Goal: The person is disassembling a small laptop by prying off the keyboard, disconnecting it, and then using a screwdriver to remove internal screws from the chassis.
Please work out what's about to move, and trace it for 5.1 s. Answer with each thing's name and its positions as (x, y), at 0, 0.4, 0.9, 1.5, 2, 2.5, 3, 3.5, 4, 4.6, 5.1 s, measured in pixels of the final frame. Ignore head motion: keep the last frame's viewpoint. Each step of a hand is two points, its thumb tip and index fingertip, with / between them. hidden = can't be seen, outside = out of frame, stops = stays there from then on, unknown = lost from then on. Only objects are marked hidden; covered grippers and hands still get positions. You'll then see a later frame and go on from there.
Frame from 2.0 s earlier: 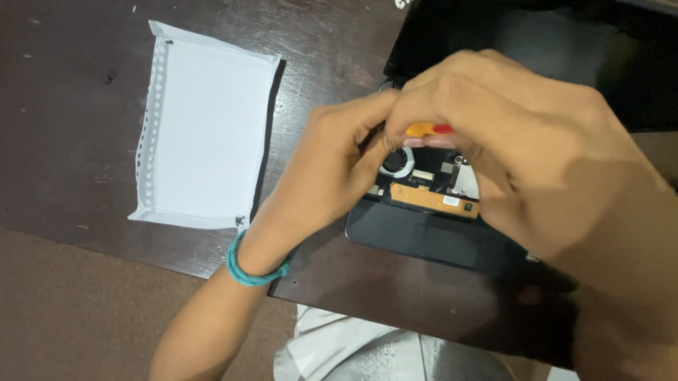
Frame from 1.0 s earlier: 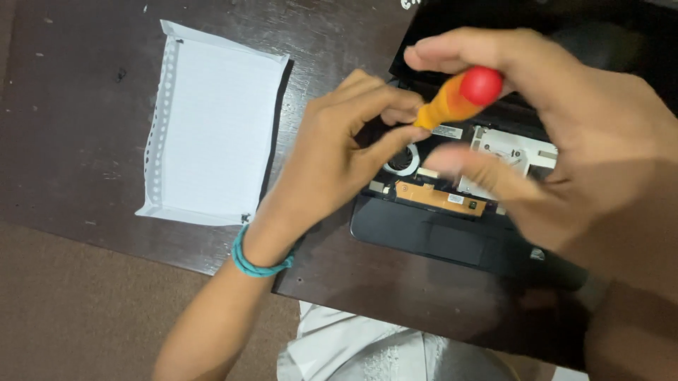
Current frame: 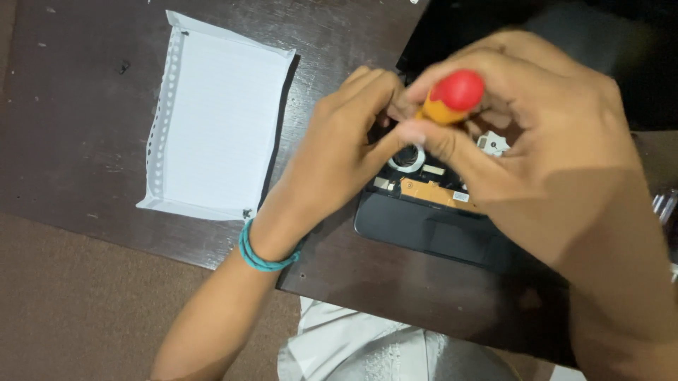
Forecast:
yellow screwdriver with red cap: (441, 107) (484, 73) (538, 78) (559, 149) (508, 154) (444, 191) (446, 165) (487, 179) (488, 153) (482, 156) (549, 131)
left hand: (426, 141)/(405, 126) (401, 133)/(414, 110) (209, 68)/(215, 45) (232, 87)/(259, 62) (430, 173)/(456, 164) (425, 174)/(440, 179) (438, 174)/(442, 165) (454, 176)/(457, 171) (447, 166)/(458, 159) (447, 170)/(444, 169) (433, 183)/(439, 161)
right hand: (389, 129)/(407, 99) (445, 88)/(460, 40) (487, 98)/(523, 17) (542, 165)/(556, 100) (484, 163)/(508, 120) (449, 200)/(438, 187) (452, 179)/(470, 145) (438, 198)/(466, 125) (453, 171)/(511, 89) (439, 189)/(456, 116) (498, 139)/(567, 79)

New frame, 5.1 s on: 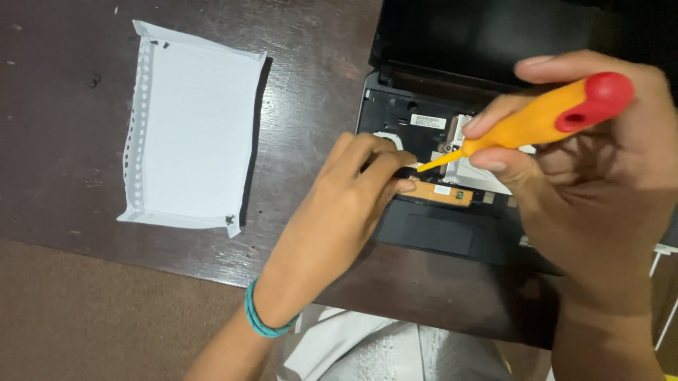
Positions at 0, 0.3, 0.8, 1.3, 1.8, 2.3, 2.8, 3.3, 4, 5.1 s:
yellow screwdriver with red cap: (519, 128) (476, 132) (482, 127) (477, 132) (483, 132) (474, 134) (455, 160) (451, 139) (512, 124) (544, 135)
left hand: (411, 185)/(416, 162) (399, 181)/(404, 161) (401, 181)/(402, 163) (400, 180)/(403, 162) (399, 181)/(404, 162) (399, 180)/(405, 162) (417, 180)/(422, 159) (410, 181)/(413, 146) (159, 68)/(172, 48) (354, 124)/(421, 108)
right hand: (469, 138)/(534, 74) (438, 145)/(478, 90) (436, 139)/(485, 82) (435, 141)/(479, 86) (438, 142)/(489, 87) (432, 142)/(478, 87) (459, 185)/(472, 85) (440, 154)/(458, 104) (490, 135)/(530, 84) (528, 152)/(588, 99)

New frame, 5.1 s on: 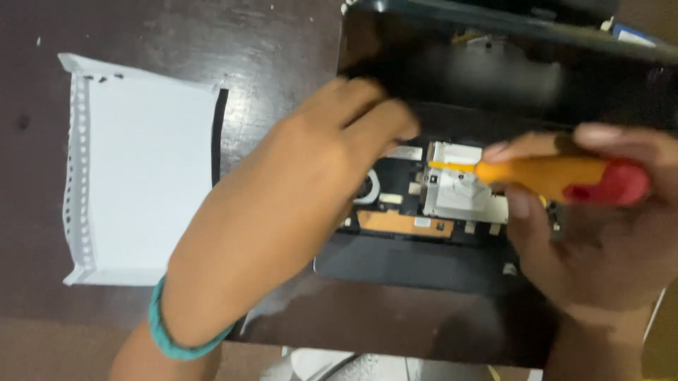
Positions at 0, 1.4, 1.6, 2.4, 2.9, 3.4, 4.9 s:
yellow screwdriver with red cap: (535, 175) (493, 164) (498, 156) (483, 160) (485, 159) (539, 154) (503, 158)
left hand: (329, 166)/(402, 150) (436, 158)/(488, 114) (469, 170)/(475, 159) (429, 168)/(470, 150) (448, 173)/(450, 168) (383, 178)/(437, 146) (376, 187)/(444, 148)
right hand: (518, 190)/(582, 140) (497, 194)/(505, 114) (467, 173)/(533, 98) (475, 195)/(474, 123) (467, 202)/(491, 144) (522, 167)/(557, 123) (504, 173)/(502, 128)

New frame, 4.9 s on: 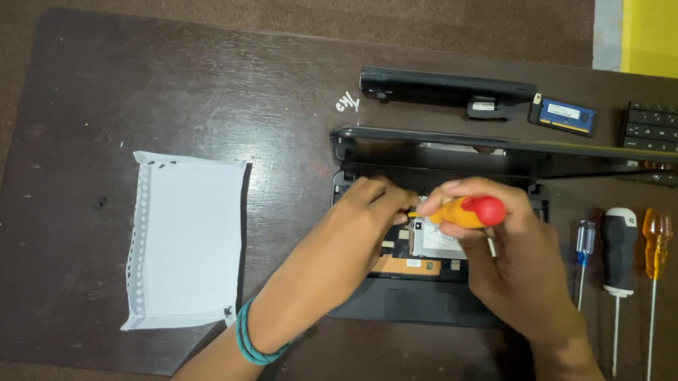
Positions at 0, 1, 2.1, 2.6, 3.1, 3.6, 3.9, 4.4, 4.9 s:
yellow screwdriver with red cap: (456, 213) (440, 206) (468, 227) (455, 226) (606, 223) (599, 240) (597, 249) (535, 247) (533, 246)
left hand: (373, 238)/(420, 206) (399, 225)/(409, 198) (144, 171)/(149, 166) (124, 169)/(142, 149) (491, 247)/(510, 235) (541, 259)/(547, 258) (533, 255)/(548, 261) (476, 244)/(488, 254) (476, 255)/(483, 255)
right hand: (458, 223)/(452, 192) (432, 213)/(436, 196) (460, 229)/(460, 206) (446, 229)/(450, 214) (587, 243)/(666, 185) (568, 258)/(632, 221) (558, 269)/(617, 222) (504, 268)/(556, 226) (499, 264)/(564, 225)

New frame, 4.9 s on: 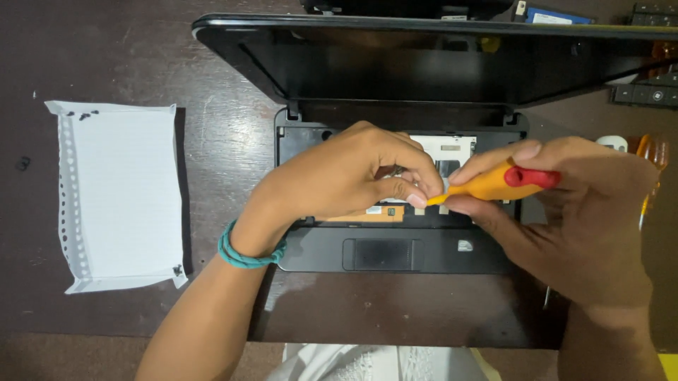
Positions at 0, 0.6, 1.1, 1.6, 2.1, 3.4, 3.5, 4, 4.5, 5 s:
yellow screwdriver with red cap: (485, 186) (432, 231) (439, 231) (428, 215) (438, 205) (466, 191) (483, 184) (532, 169) (526, 165) (503, 180)
left hand: (427, 202)/(436, 202) (398, 192)/(431, 192) (412, 232)/(413, 229) (428, 230)/(399, 211) (425, 222)/(423, 201) (403, 227)/(428, 200) (389, 217)/(416, 200) (402, 216)/(401, 218) (120, 189)/(114, 180) (44, 113)/(61, 116)
right hand: (450, 210)/(518, 158) (430, 233)/(429, 221) (448, 263)/(438, 281) (430, 218)/(431, 187) (422, 225)/(419, 181) (436, 214)/(432, 163) (448, 203)/(456, 154) (492, 200)/(519, 125) (497, 185)/(517, 114) (474, 206)/(485, 139)

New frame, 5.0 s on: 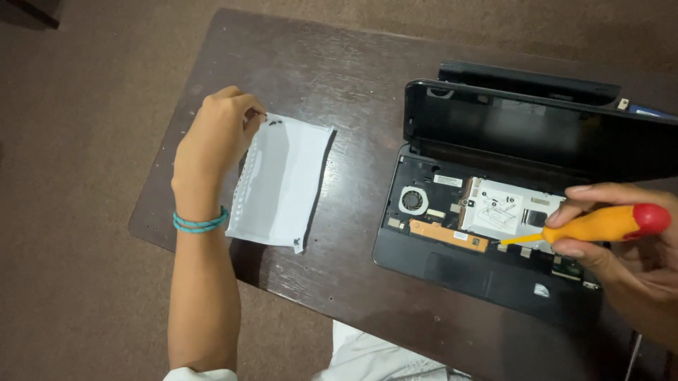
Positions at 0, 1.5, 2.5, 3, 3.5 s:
yellow screwdriver with red cap: (588, 228) (628, 237) (599, 254) (626, 246) (601, 251)
left hand: (254, 119)/(262, 122) (573, 249)/(576, 256) (571, 265)/(575, 253) (585, 260)/(595, 255) (566, 259)/(584, 264)
right hand: (558, 245)/(576, 193) (596, 255)/(618, 223) (583, 278)/(612, 232) (620, 264)/(631, 229) (625, 252)/(610, 226)

